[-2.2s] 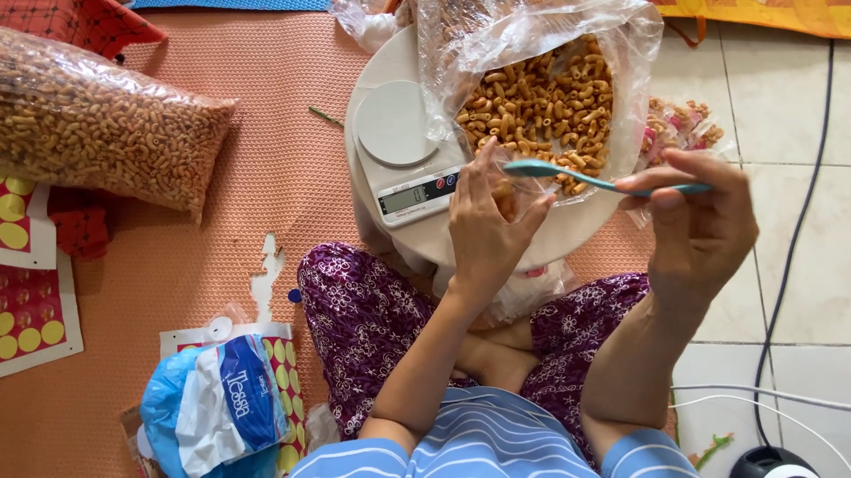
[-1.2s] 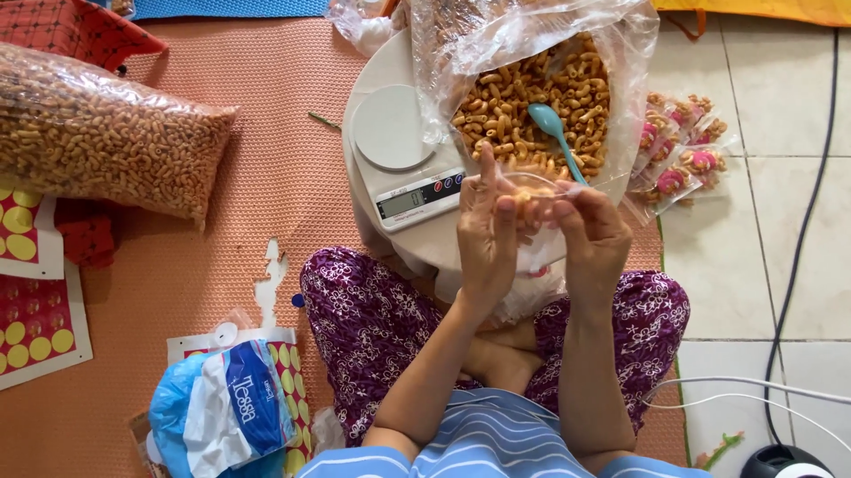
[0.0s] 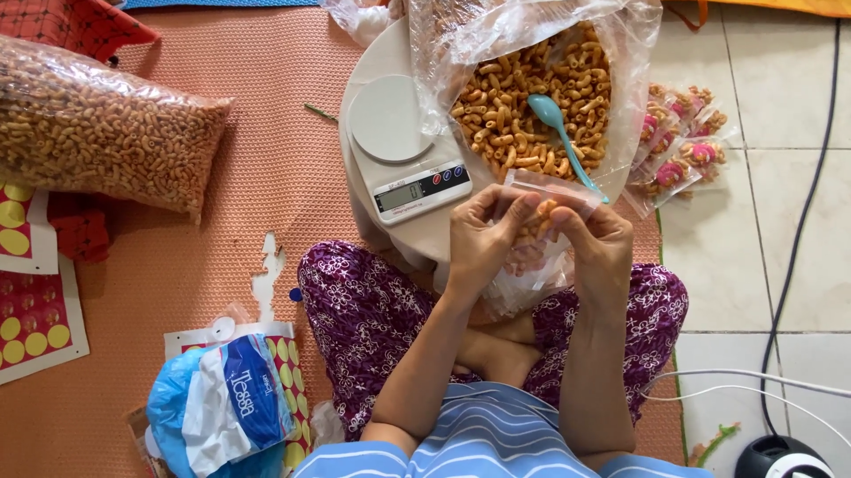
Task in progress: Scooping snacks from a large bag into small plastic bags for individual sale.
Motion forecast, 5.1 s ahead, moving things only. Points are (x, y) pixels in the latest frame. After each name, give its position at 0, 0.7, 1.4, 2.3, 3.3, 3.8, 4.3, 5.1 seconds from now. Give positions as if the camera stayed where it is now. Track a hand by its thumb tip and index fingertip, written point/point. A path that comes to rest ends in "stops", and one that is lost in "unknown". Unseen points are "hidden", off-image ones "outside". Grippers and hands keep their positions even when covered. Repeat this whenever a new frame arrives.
small clear bag with pink sticker: (539, 223) (559, 209) (535, 238) (537, 245) (542, 241) (542, 241) (548, 244) (549, 246)
left hand: (544, 196)/(540, 198) (549, 241)/(540, 200) (530, 199)/(527, 203) (546, 212)/(545, 209) (544, 202)/(539, 203) (552, 207)/(546, 212) (554, 211)/(550, 214) (553, 216)/(547, 219)
right hand: (557, 209)/(555, 197) (596, 187)/(590, 181) (564, 207)/(550, 205) (571, 207)/(564, 223) (565, 211)/(561, 214) (544, 214)/(544, 211) (564, 217)/(568, 219) (554, 221)/(555, 219)

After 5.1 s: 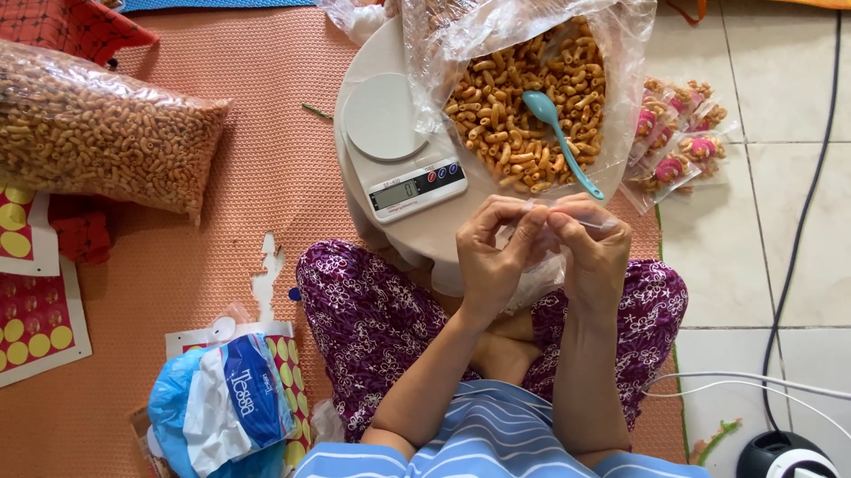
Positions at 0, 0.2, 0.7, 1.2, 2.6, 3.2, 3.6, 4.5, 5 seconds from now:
small clear bag with pink sticker: (545, 243) (548, 243) (530, 225) (527, 248) (394, 120) (394, 120) (394, 120) (383, 105) (385, 110)
left hand: (547, 213)/(541, 216) (558, 215)/(546, 216) (503, 190)/(498, 203) (531, 236)/(524, 201) (390, 173)/(372, 150) (372, 178)/(348, 150) (380, 168)/(352, 135) (424, 133)/(421, 115) (338, 155)/(322, 138)
right hand: (549, 218)/(550, 215) (553, 216)/(557, 214) (574, 200)/(575, 178) (563, 224)/(562, 218) (640, 206)/(644, 194) (645, 207)/(648, 193) (641, 209)/(646, 194) (641, 207)/(643, 196) (632, 208)/(635, 194)

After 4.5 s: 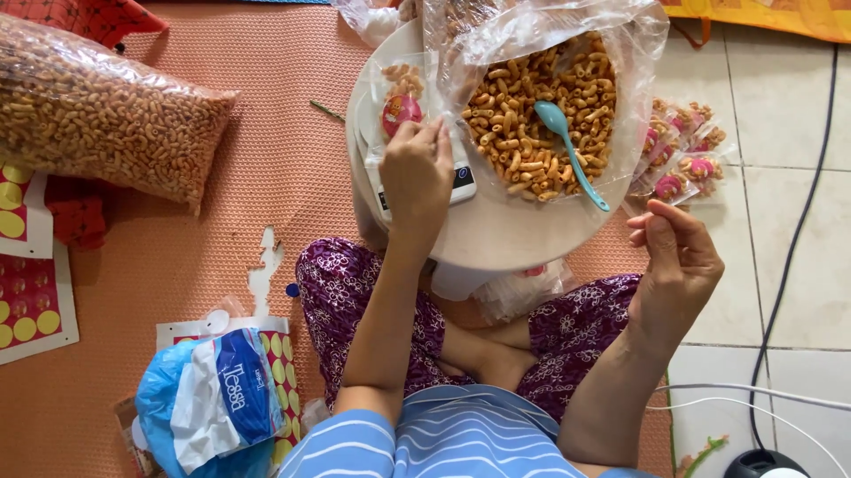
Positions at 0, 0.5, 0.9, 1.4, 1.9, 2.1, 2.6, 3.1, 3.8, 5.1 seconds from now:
small clear bag with pink sticker: (402, 104) (402, 109) (402, 109) (393, 115) (614, 185) (740, 176) (670, 137) stops
left hand: (440, 133)/(438, 115) (353, 151)/(338, 133) (361, 150)/(337, 129) (365, 153)/(346, 118) (544, 235)/(540, 192) (586, 276)/(591, 228) (532, 324)/(531, 316) (522, 289)/(522, 270) (511, 292)/(521, 269) (563, 326)/(591, 289)
right hand: (653, 217)/(656, 206) (645, 217)/(648, 204) (646, 217)/(651, 205) (647, 221)/(652, 209) (610, 223)/(618, 193) (720, 206)/(728, 196) (644, 171)/(681, 157) (595, 237)/(596, 225) (528, 279)/(549, 248) (609, 305)/(607, 296)

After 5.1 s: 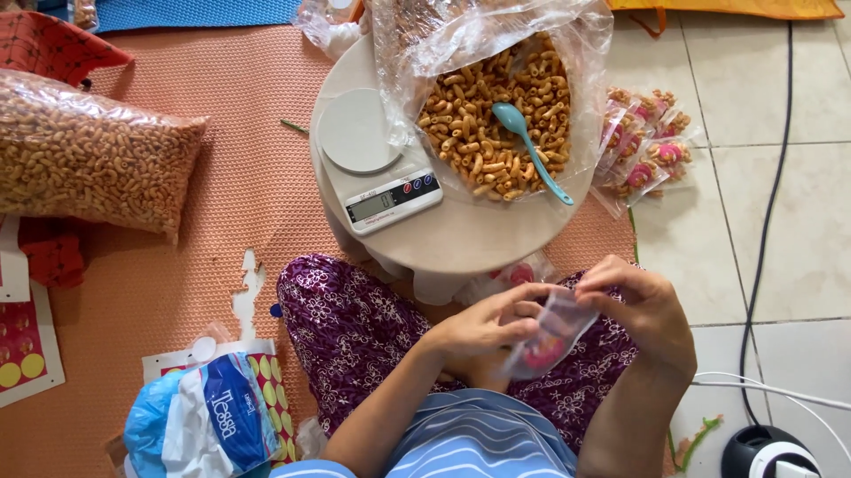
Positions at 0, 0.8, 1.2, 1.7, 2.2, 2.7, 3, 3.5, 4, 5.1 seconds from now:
small clear bag with pink sticker: (549, 337) (474, 282) (460, 276) (466, 274) (499, 273) (505, 282) (524, 247) (491, 234) (525, 282) (501, 268)
left hand: (535, 326)/(561, 287) (515, 304)/(501, 221) (518, 300)/(504, 212) (511, 277)/(534, 215) (528, 284)/(539, 220) (521, 334)/(537, 225) (511, 305)/(433, 160) (506, 251)/(440, 166) (560, 357)/(563, 237) (529, 292)/(514, 221)
right hand: (579, 302)/(576, 292) (535, 317)/(538, 284) (514, 277)/(517, 276) (513, 275)/(513, 260) (530, 316)/(526, 281) (534, 331)/(527, 309) (552, 311)/(560, 288) (515, 299)/(513, 277) (539, 337)/(544, 312) (525, 286)/(518, 277)

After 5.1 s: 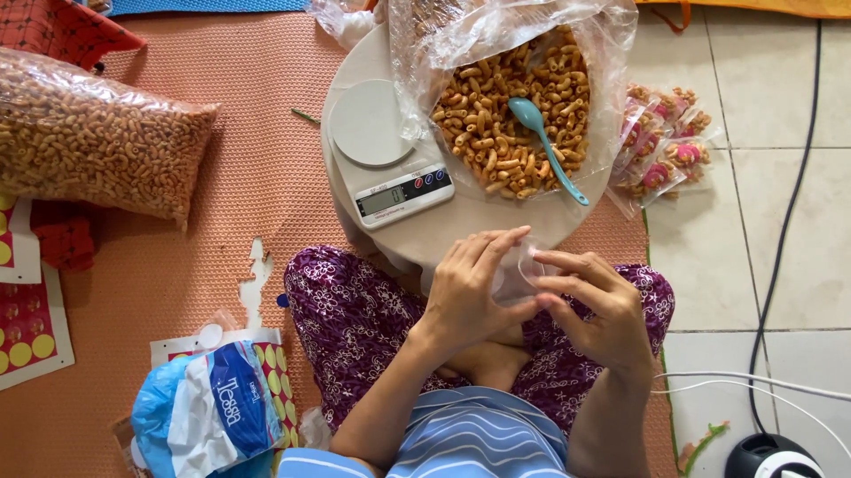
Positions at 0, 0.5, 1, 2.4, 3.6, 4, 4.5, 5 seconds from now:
light blue plastic spoon: (547, 145) (547, 145) (547, 145) (573, 123) (591, 178) (575, 178) (590, 157) (578, 140)
small clear bag with pink sticker: (512, 272) (503, 277) (480, 267) (473, 254) (469, 254) (471, 253) (489, 227) (490, 216)
left hand: (540, 298)/(527, 224) (532, 277)/(521, 227) (517, 279)/(483, 225) (504, 265)/(467, 211) (496, 263)/(458, 210) (505, 262)/(464, 206) (512, 239)/(476, 187) (520, 220)/(479, 173)
right hand: (537, 292)/(529, 282) (518, 273)/(514, 279) (569, 216)/(588, 186) (570, 155)/(564, 143) (616, 196)/(634, 198) (613, 184)/(618, 186) (614, 145)/(621, 146) (631, 133)/(644, 126)

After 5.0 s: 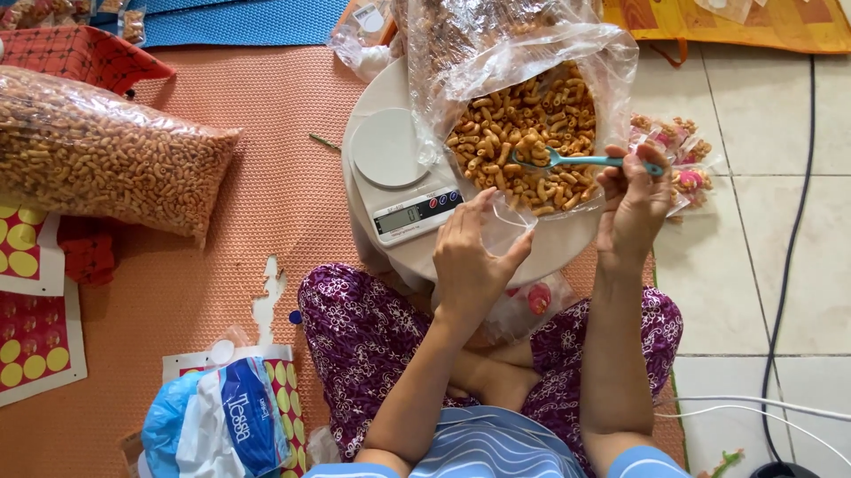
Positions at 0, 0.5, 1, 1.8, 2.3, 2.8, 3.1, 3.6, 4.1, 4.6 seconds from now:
light blue plastic spoon: (585, 161) (608, 155) (606, 177) (616, 157) (581, 154) (591, 151) (610, 158) (589, 188) (571, 218) (600, 171)
left hand: (532, 233)/(494, 189) (524, 229)/(488, 186) (531, 233)/(494, 184) (522, 240)/(481, 191) (532, 240)/(488, 190) (533, 226)/(488, 179) (527, 220)/(484, 174) (533, 227)/(489, 178) (546, 235)/(506, 182) (526, 227)/(479, 177)
right hand: (634, 155)/(646, 149) (665, 138)/(683, 118) (636, 157)/(665, 110) (630, 161)/(632, 153) (609, 155)/(609, 148) (646, 150)/(652, 138) (671, 143)/(688, 122) (628, 176)/(651, 137) (594, 218)/(606, 181) (648, 180)/(654, 171)

